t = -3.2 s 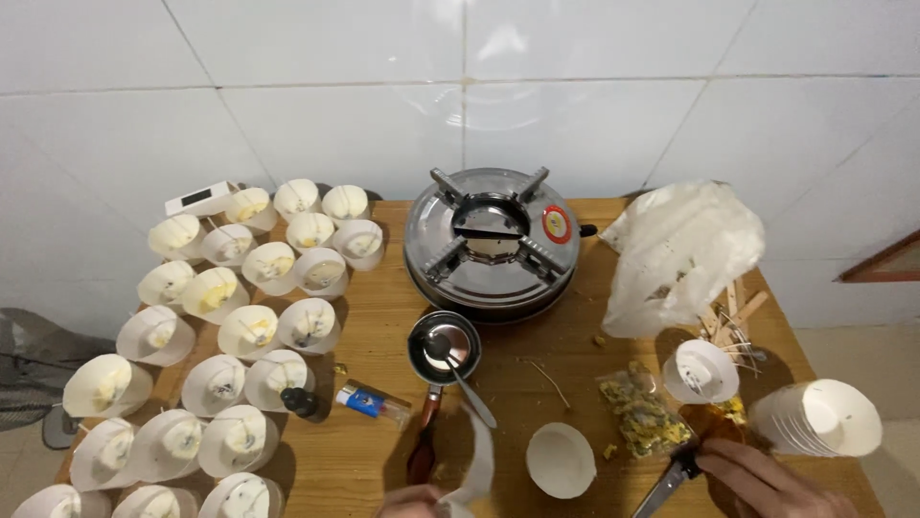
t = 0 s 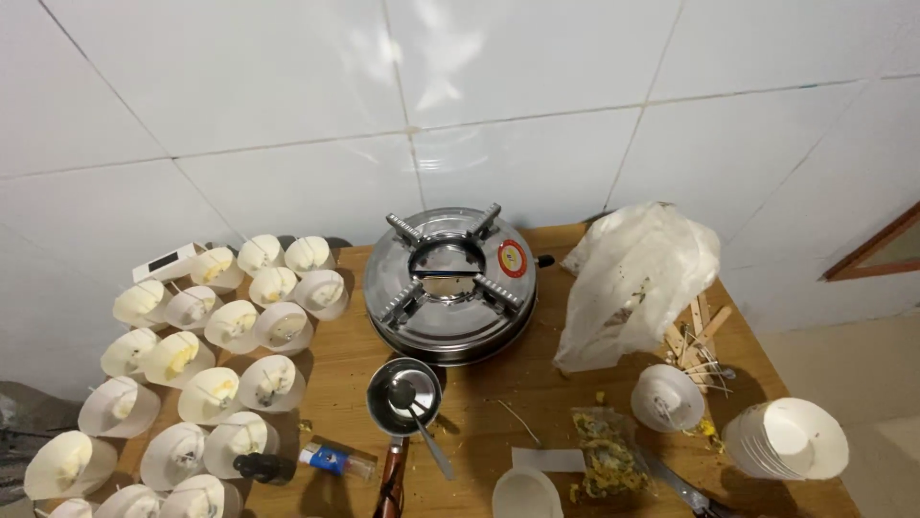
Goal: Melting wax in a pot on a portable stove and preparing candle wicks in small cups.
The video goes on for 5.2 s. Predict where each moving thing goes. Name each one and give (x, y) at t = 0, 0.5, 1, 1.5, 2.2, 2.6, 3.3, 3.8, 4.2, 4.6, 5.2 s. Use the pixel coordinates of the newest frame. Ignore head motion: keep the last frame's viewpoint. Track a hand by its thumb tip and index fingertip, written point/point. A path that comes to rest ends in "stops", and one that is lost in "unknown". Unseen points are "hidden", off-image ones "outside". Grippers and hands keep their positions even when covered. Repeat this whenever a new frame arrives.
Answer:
white paper cup: (526, 496) (526, 496) (520, 494) (517, 496) (519, 497) (512, 499) (509, 493) (503, 490) (502, 487) (495, 489) (510, 490)
candle wick with metal base: (519, 420) (514, 404) (538, 455) (526, 502) hidden hidden (531, 496) (491, 488) (491, 488) (491, 488) hidden
white tape backing strip: (548, 459) (548, 459) (548, 459) (548, 459) (548, 459) (548, 459) (548, 459) (545, 443) (544, 436) (528, 429) (528, 429)

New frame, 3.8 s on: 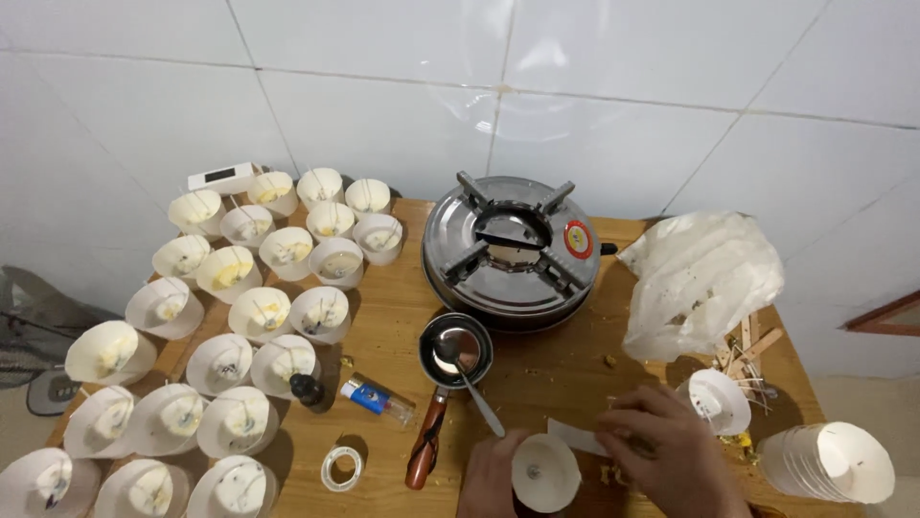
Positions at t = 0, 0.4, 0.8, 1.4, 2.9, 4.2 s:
small steel pot with wooden handle: (454, 353) (454, 353) (454, 353) (454, 353) (456, 352) (483, 256)
metal spoon: (469, 386) (469, 386) (469, 386) (469, 386) (469, 386) (503, 292)
white paper cup: (545, 473) (539, 470) (538, 471) (538, 476) (502, 400) (502, 400)
candle wick with metal base: (533, 469) (533, 469) (532, 470) hidden (496, 402) (496, 402)
white tape backing strip: (576, 437) (579, 430) (564, 419) stops
left hand: (570, 479)/(533, 437) (518, 453)/(521, 428) (523, 453)/(523, 428) (519, 455)/(521, 433) (446, 434)/(426, 406) (471, 354)/(480, 349)
right hand: (593, 442)/(590, 431) (578, 436)/(569, 411) (535, 471)/(541, 474) (528, 461)/(535, 470) (523, 475)/(561, 380) unknown

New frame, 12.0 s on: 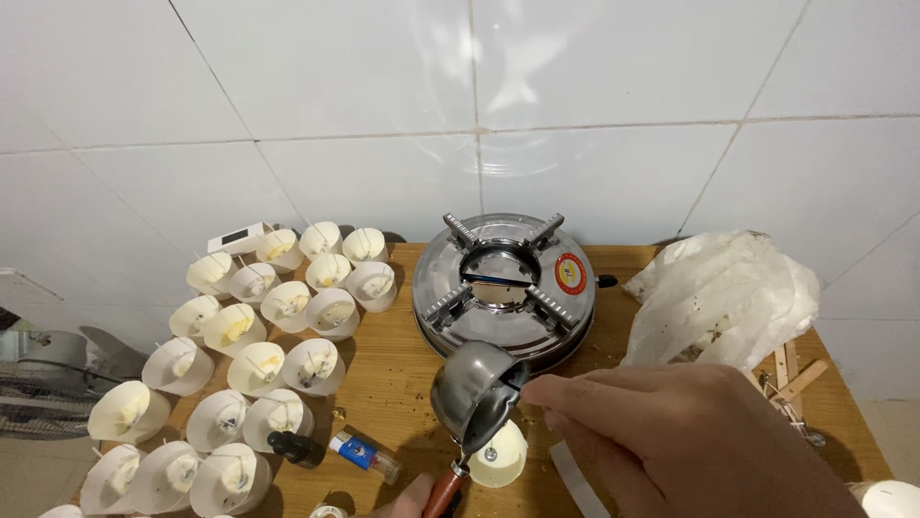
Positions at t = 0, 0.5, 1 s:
metal spoon: (510, 393) (503, 387) (498, 379)

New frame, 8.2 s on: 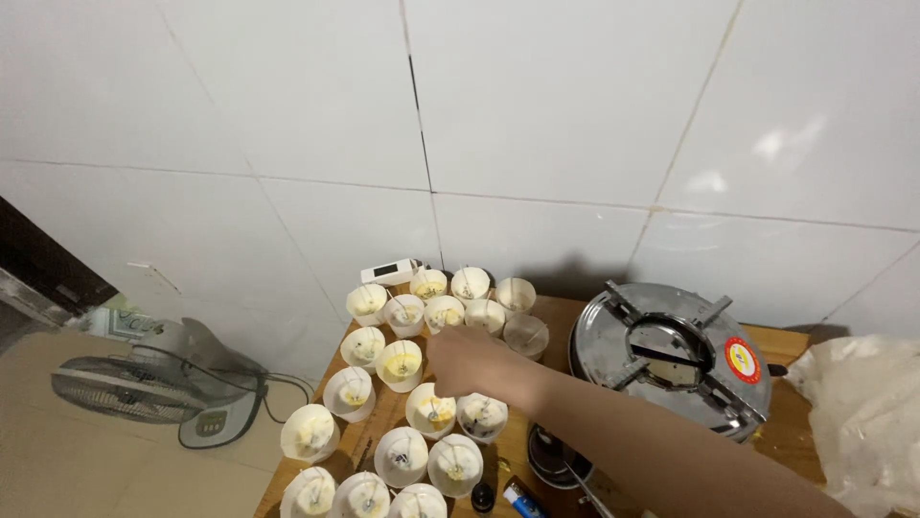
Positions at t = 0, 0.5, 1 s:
paper cup candle with orange petals: (431, 409) (443, 373) (454, 350)
right hand: (445, 387)/(449, 381) (458, 351)/(464, 348) (684, 406)/(694, 389)

